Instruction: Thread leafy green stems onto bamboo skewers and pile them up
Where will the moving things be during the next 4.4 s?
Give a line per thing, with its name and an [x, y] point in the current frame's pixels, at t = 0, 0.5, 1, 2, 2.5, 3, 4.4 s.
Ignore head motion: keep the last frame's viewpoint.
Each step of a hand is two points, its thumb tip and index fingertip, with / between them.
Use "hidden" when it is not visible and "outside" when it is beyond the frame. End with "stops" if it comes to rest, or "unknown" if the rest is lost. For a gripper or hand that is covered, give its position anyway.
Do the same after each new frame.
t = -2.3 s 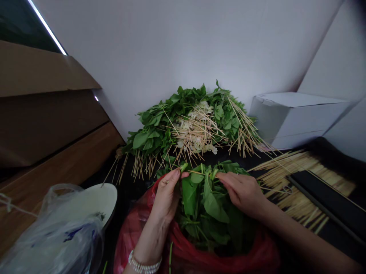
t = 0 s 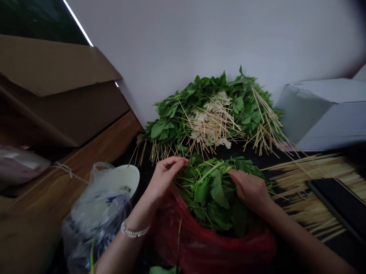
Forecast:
bamboo skewer with leafy greens: [218, 179] [222, 176] [226, 173] [238, 159] [265, 143] hidden [222, 184]
red plastic bag: [200, 240] [200, 240] [202, 254] [205, 240] [198, 234] [207, 238] [207, 238]
leafy green stem: [203, 181] [204, 179] [207, 173] [221, 156] [243, 139] hidden [207, 183]
leafy green stem: hidden hidden hidden hidden hidden [222, 188] [198, 171]
long stem with broad leaf: [178, 247] [178, 247] [189, 213] [201, 175] hidden hidden hidden
left hand: [186, 163]/[189, 164] [191, 212]/[199, 208] [192, 252]/[198, 252] [189, 180]/[205, 163] outside [224, 189]/[228, 190] [201, 175]/[197, 168]
right hand: [235, 177]/[227, 173] [238, 173]/[231, 168] [242, 170]/[234, 164] [257, 161]/[249, 157] [286, 151]/[276, 147] unknown

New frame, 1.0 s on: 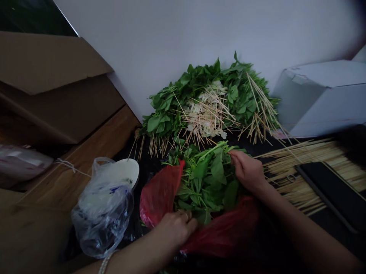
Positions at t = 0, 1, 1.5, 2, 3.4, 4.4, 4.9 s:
bamboo skewer with leafy greens: [219, 161] [230, 148] [256, 132] hidden [214, 171] stops
red plastic bag: [197, 232] [198, 220] [192, 215] stops
leafy green stem: [201, 162] [214, 146] [235, 129] hidden [201, 171] stops
leafy green stem: hidden hidden hidden [216, 176] [192, 161] stops
long stem with broad leaf: [183, 194] [194, 164] hidden hidden hidden hidden hidden
left hand: [189, 231]/[195, 231] [184, 170]/[198, 154] [226, 266]/[243, 258] [218, 176]/[222, 177] [194, 164]/[191, 158] [191, 164]/[188, 160] [191, 165]/[188, 161]
right hand: [233, 158]/[227, 153] [248, 149]/[240, 145] [274, 138]/[266, 135] unknown

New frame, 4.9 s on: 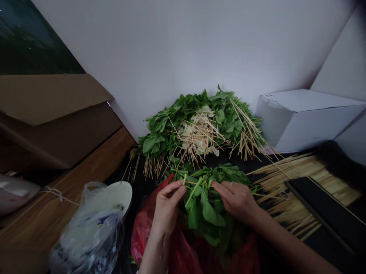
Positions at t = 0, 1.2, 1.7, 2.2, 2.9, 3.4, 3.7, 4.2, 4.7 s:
bamboo skewer with leafy greens: [207, 193] [206, 194] [220, 189] [218, 186] [211, 190] [207, 189] stops
leafy green stem: [184, 183] [194, 192] [206, 198] [204, 195] [194, 196] [192, 191] [193, 191] [193, 190] hidden
leafy green stem: hidden hidden [184, 177] [183, 175] [183, 183] [185, 181] [188, 184] [189, 183] [194, 184]
left hand: [185, 188]/[182, 183] [203, 198]/[205, 193] [176, 169]/[178, 169] [173, 165]/[175, 164] [179, 177]/[176, 173] [186, 180]/[182, 176] [188, 181]/[185, 177] [188, 182]/[185, 178] [195, 184]/[191, 176]
right hand: [222, 189]/[212, 186] [220, 192]/[211, 187] [232, 183]/[225, 180] [232, 182]/[226, 186] [227, 189]/[216, 182] [224, 188]/[212, 180] [223, 188]/[212, 181] [223, 187]/[212, 181] [220, 190]/[211, 183]

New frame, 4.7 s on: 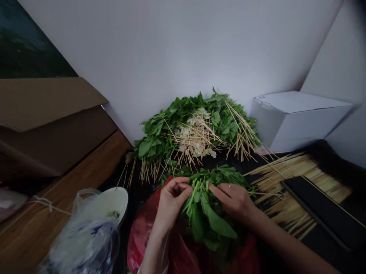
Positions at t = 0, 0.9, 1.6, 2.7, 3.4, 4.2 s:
bamboo skewer with leafy greens: [203, 195] [182, 175] [183, 163] [194, 102] hidden hidden
left hand: [192, 188]/[188, 180] [159, 180]/[166, 168] [194, 191]/[192, 179] stops
right hand: [217, 193]/[208, 186] [235, 170]/[227, 165] [236, 163]/[229, 156] [211, 119]/[213, 115] [252, 150]/[250, 153] unknown

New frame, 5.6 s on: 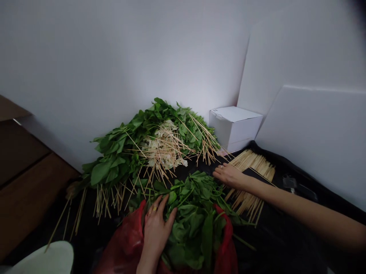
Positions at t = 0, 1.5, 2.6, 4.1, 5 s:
bamboo skewer: hidden [189, 193] [190, 200] [190, 209] [171, 182]
leafy green stem: hidden [151, 205] [153, 218] [153, 223] [152, 185]
left hand: [172, 209]/[168, 196] [154, 207]/[159, 203] [151, 212]/[153, 204] [153, 211]/[151, 212] [149, 208]/[139, 203]
right hand: [218, 176]/[217, 178] [195, 188]/[194, 190] [195, 203]/[187, 200] [196, 211]/[184, 208] [161, 186]/[160, 190]

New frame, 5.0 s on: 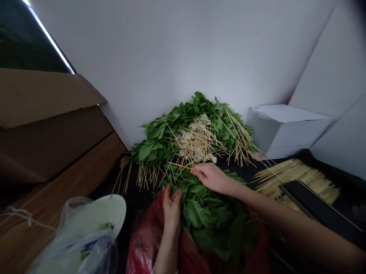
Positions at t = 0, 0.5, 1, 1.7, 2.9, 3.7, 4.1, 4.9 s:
bamboo skewer: [203, 170] [196, 179] [198, 180] [196, 162] [222, 182] [218, 193] stops
leafy green stem: [186, 169] hidden hidden [178, 161] [210, 188] [204, 198] stops
leafy green stem: hidden [170, 186] [171, 187] [171, 181] [188, 196] [187, 199] [185, 198] [185, 195]
left hand: [181, 188]/[171, 182] [174, 191]/[165, 185] [174, 191]/[163, 186] [178, 189]/[175, 184] [187, 191]/[188, 188] [186, 191]/[184, 191] [184, 190]/[184, 189] [189, 194]/[186, 188]
right hand: [194, 172]/[192, 175] [177, 185]/[178, 179] [180, 187]/[181, 180] [185, 172]/[185, 171] [223, 185]/[218, 187] [221, 195]/[212, 192] stops

